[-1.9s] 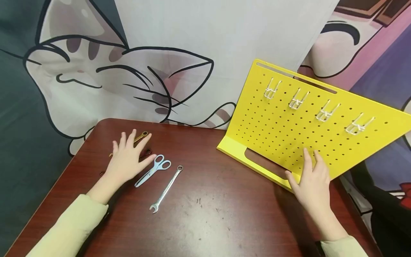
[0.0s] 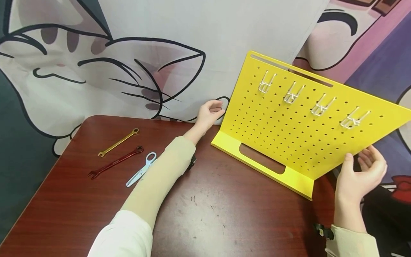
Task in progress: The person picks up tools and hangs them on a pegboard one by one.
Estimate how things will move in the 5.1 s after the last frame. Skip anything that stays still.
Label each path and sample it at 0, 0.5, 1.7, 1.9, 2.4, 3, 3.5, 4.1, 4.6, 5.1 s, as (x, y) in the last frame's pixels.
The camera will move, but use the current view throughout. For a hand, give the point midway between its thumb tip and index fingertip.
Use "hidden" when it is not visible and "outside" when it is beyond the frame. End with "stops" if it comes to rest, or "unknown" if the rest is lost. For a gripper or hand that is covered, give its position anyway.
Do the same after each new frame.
yellow pegboard: (292, 124) (292, 124) (283, 123) (277, 122) (262, 119) (246, 115) (235, 113) stops
left hand: (223, 106) (230, 106) (221, 108) (215, 110) (200, 112) (183, 113) (172, 114) (168, 114) stops
right hand: (365, 149) (356, 149) (347, 143) (340, 139) (324, 130) (306, 123) (295, 120) (292, 118) (310, 101) (323, 74)

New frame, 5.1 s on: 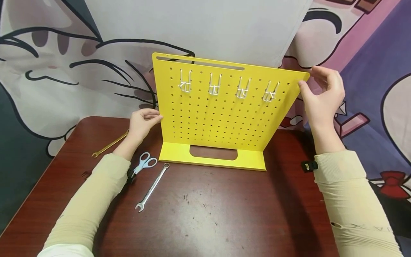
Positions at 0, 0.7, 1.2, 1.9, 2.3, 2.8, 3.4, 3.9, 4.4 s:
gold wrench: (112, 143) (112, 143) (112, 143) (112, 143) (112, 143) (112, 143) (115, 140) (115, 142) (116, 135)
left hand: (159, 115) (159, 115) (150, 119) (124, 132) (116, 136) (114, 138) (115, 139) (114, 141) (114, 134)
right hand: (307, 71) (289, 69) stops

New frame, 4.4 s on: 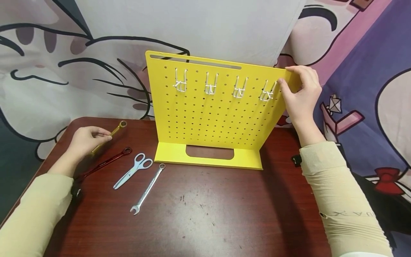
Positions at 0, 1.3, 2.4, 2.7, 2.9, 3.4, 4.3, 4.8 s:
gold wrench: (109, 137) (158, 114) (175, 109) (178, 106) (178, 105) (179, 101) stops
left hand: (108, 136) (156, 114) (175, 105) (178, 103) (179, 103) (172, 106) (135, 139) (120, 152)

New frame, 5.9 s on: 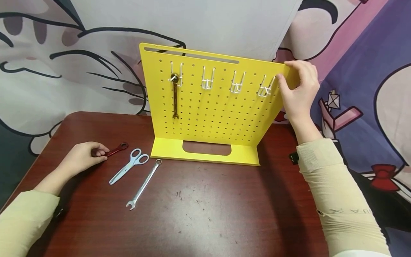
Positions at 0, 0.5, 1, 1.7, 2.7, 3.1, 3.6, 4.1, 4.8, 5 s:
dark red wrench: (101, 156) (103, 157) (103, 157) (115, 151) (157, 131) (178, 126) (198, 115) (202, 110) (203, 106) (204, 105)
left hand: (105, 156) (104, 156) (104, 158) (117, 150) (158, 131) (178, 122) (197, 112) (203, 107) (203, 101) (203, 100)

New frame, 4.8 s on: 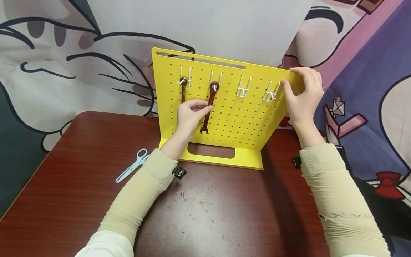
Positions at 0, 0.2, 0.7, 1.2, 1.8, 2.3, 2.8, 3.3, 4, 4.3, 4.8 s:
left hand: (210, 104) (209, 104) (205, 107) (192, 123) (163, 144) (144, 156) (135, 165) (132, 168) (132, 169) (131, 170) (134, 164)

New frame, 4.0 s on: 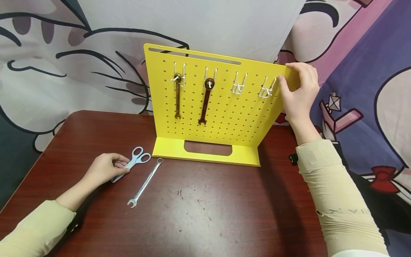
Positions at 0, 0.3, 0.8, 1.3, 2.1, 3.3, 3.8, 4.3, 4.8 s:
light blue scissors: (132, 163) (132, 164) (134, 158) (148, 147) (176, 135) (223, 105) (225, 104) (226, 103) (232, 102)
left hand: (127, 168) (127, 169) (129, 164) (144, 152) (172, 140) (221, 111) (224, 108) stops

